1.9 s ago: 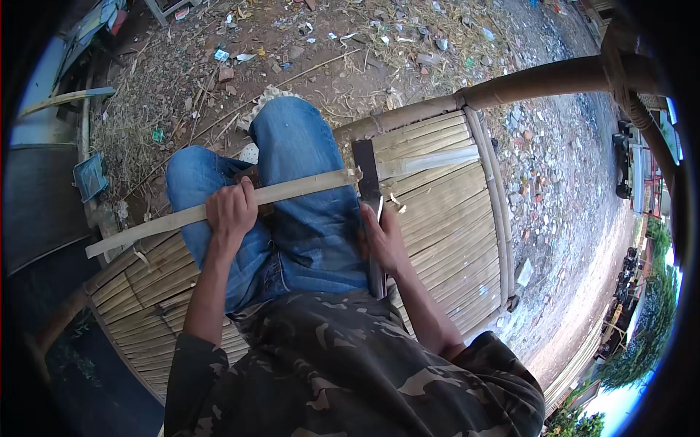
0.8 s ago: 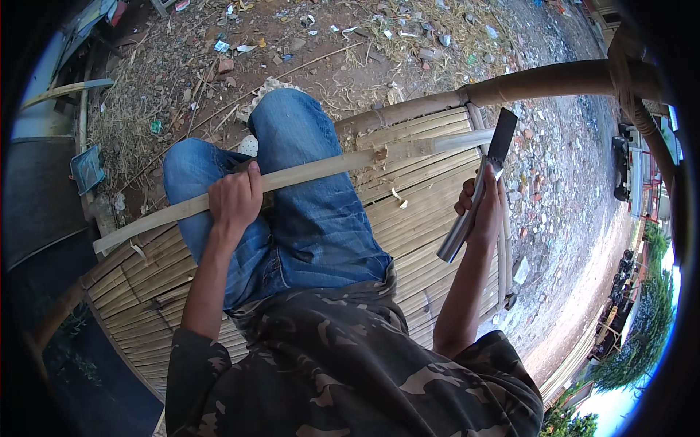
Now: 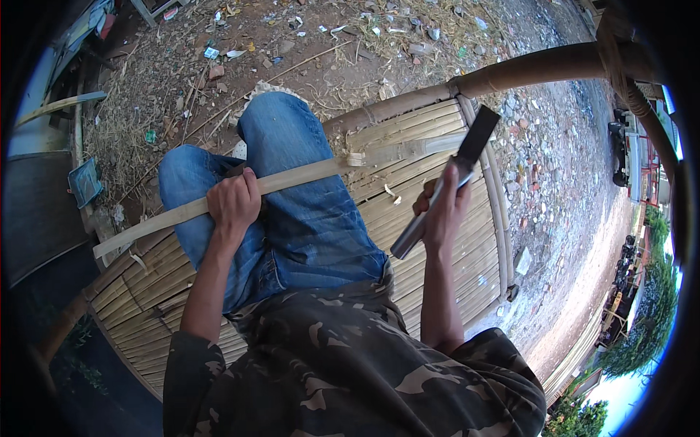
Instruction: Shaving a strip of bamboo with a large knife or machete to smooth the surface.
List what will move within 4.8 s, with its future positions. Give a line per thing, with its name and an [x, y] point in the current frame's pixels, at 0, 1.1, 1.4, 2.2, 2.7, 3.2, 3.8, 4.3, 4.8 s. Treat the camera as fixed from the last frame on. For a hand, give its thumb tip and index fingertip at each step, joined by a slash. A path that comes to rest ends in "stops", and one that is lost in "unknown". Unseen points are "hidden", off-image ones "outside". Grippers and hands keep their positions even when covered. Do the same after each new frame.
long bamboo strip: [300, 175] [295, 177] [295, 177] [291, 179] [290, 181] [285, 180] [292, 177] stops
metal-handled machete: [455, 175] [417, 185] [418, 186] [417, 183] [410, 182] [466, 174] [426, 171] [467, 173] [380, 193]
left hand: [248, 168]/[245, 191] [249, 171]/[245, 194] [246, 171]/[244, 193] [248, 166]/[246, 191] [251, 168]/[249, 192] [226, 175]/[223, 190] [245, 173]/[243, 196] [244, 172]/[241, 192] [235, 176]/[232, 202]
right hand: [453, 166]/[441, 172] [414, 178]/[405, 188] [416, 180]/[408, 191] [412, 175]/[403, 184] [405, 176]/[397, 188] [466, 163]/[458, 170] [424, 158]/[415, 174] [468, 162]/[459, 168] [370, 185]/[368, 191]

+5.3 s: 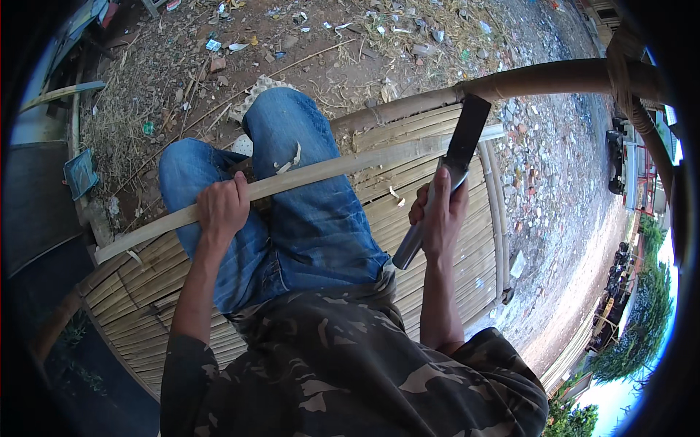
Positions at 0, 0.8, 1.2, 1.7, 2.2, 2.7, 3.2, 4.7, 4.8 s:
long bamboo strip: [303, 175] [302, 176] [301, 176] [301, 175] [303, 175] [286, 180] [298, 175] [304, 169] [304, 170]
metal-handled machete: [448, 177] [454, 182] [392, 192] [462, 183] [416, 190] [369, 200] [455, 187] [499, 180] [504, 182]
right hand: [441, 168]/[431, 172] [450, 176]/[441, 186] [383, 186]/[383, 196] [432, 175]/[423, 182] [414, 186]/[406, 194] [360, 197]/[361, 199] [423, 179]/[415, 190] [503, 168]/[493, 174] [503, 168]/[489, 175]

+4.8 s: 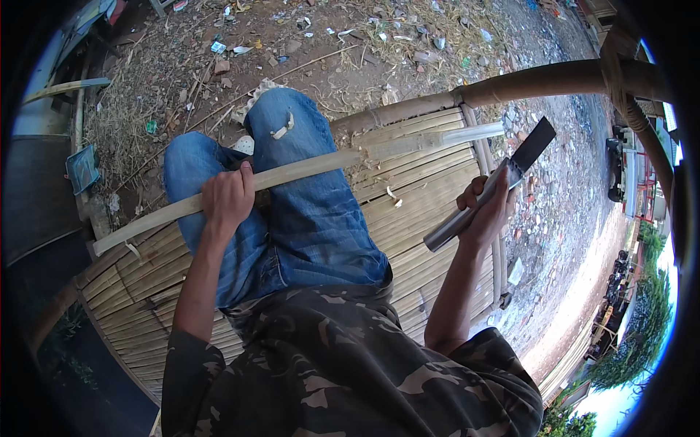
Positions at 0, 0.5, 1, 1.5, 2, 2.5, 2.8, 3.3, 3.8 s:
long bamboo strip: [303, 168] [295, 175] [300, 172] [301, 172] [290, 176] [298, 173] [295, 175] [301, 167] [305, 168]
metal-handled machete: [501, 180] [370, 193] [449, 174] [417, 181] [361, 196] [453, 183] [448, 183] [477, 178] [549, 192]
right hand: [500, 167]/[486, 174] [359, 192]/[360, 197] [407, 171]/[400, 179] [411, 174]/[403, 181] [356, 196]/[359, 206] [422, 174]/[412, 182] [411, 178]/[403, 189] [481, 163]/[472, 171] [559, 180]/[542, 183]

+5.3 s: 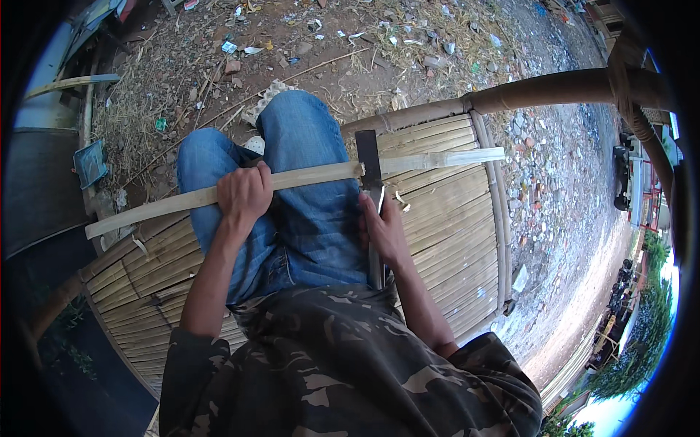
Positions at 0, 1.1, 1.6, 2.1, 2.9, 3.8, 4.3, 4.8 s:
long bamboo strip: [303, 177] [311, 172] [313, 174] [315, 174] [309, 175] [322, 172] stops
metal-handled machete: [373, 197] [502, 182] [474, 188] [397, 194] [389, 191] [480, 189] [391, 199] [474, 185]
right hand: [406, 182]/[401, 193] [504, 169]/[495, 177] [440, 176]/[430, 185] [387, 189]/[387, 198] [381, 187]/[380, 194] [484, 177]/[471, 180] [384, 188]/[380, 198] [448, 172]/[435, 183]

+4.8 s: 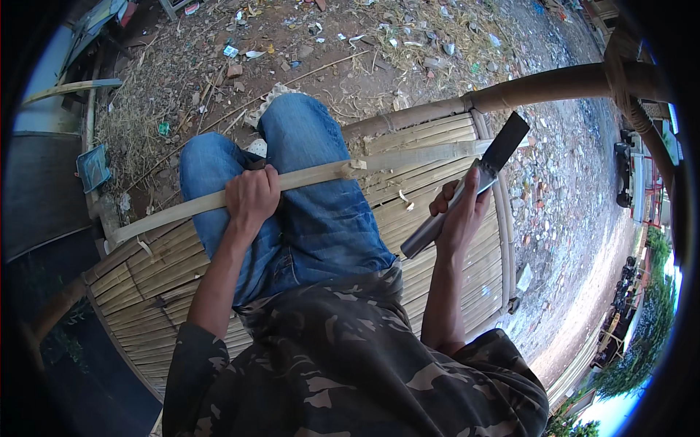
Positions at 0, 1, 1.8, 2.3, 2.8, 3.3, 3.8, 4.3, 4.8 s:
metal-handled machete: [476, 181] [389, 194] [388, 195] [468, 177] [403, 189] [373, 197] [465, 184] [509, 181] [478, 184]
right hand: [449, 169]/[438, 180] [380, 189]/[382, 197] [379, 195]/[378, 203] [455, 167]/[446, 174] [394, 184]/[392, 195] [398, 182]/[395, 190] [430, 176]/[423, 183] [514, 170]/[504, 179] [453, 174]/[446, 183]

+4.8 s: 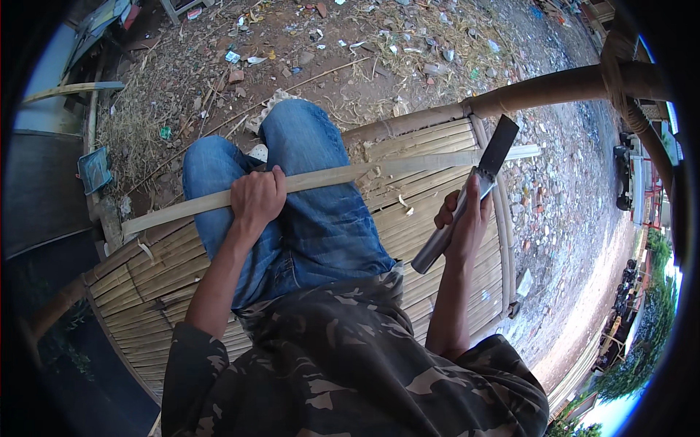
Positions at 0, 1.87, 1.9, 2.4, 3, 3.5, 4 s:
long bamboo strip: [332, 176] [332, 175] [317, 179] [332, 174] stops
metal-handled machete: [477, 187] [385, 200] [366, 206] [446, 192] [446, 195] [422, 194] [380, 205]
right hand: [452, 177]/[446, 186] [374, 201]/[375, 202] [358, 206]/[362, 203] [414, 187]/[411, 200] [440, 183]/[433, 194] [415, 188]/[410, 200] [369, 206]/[372, 210]

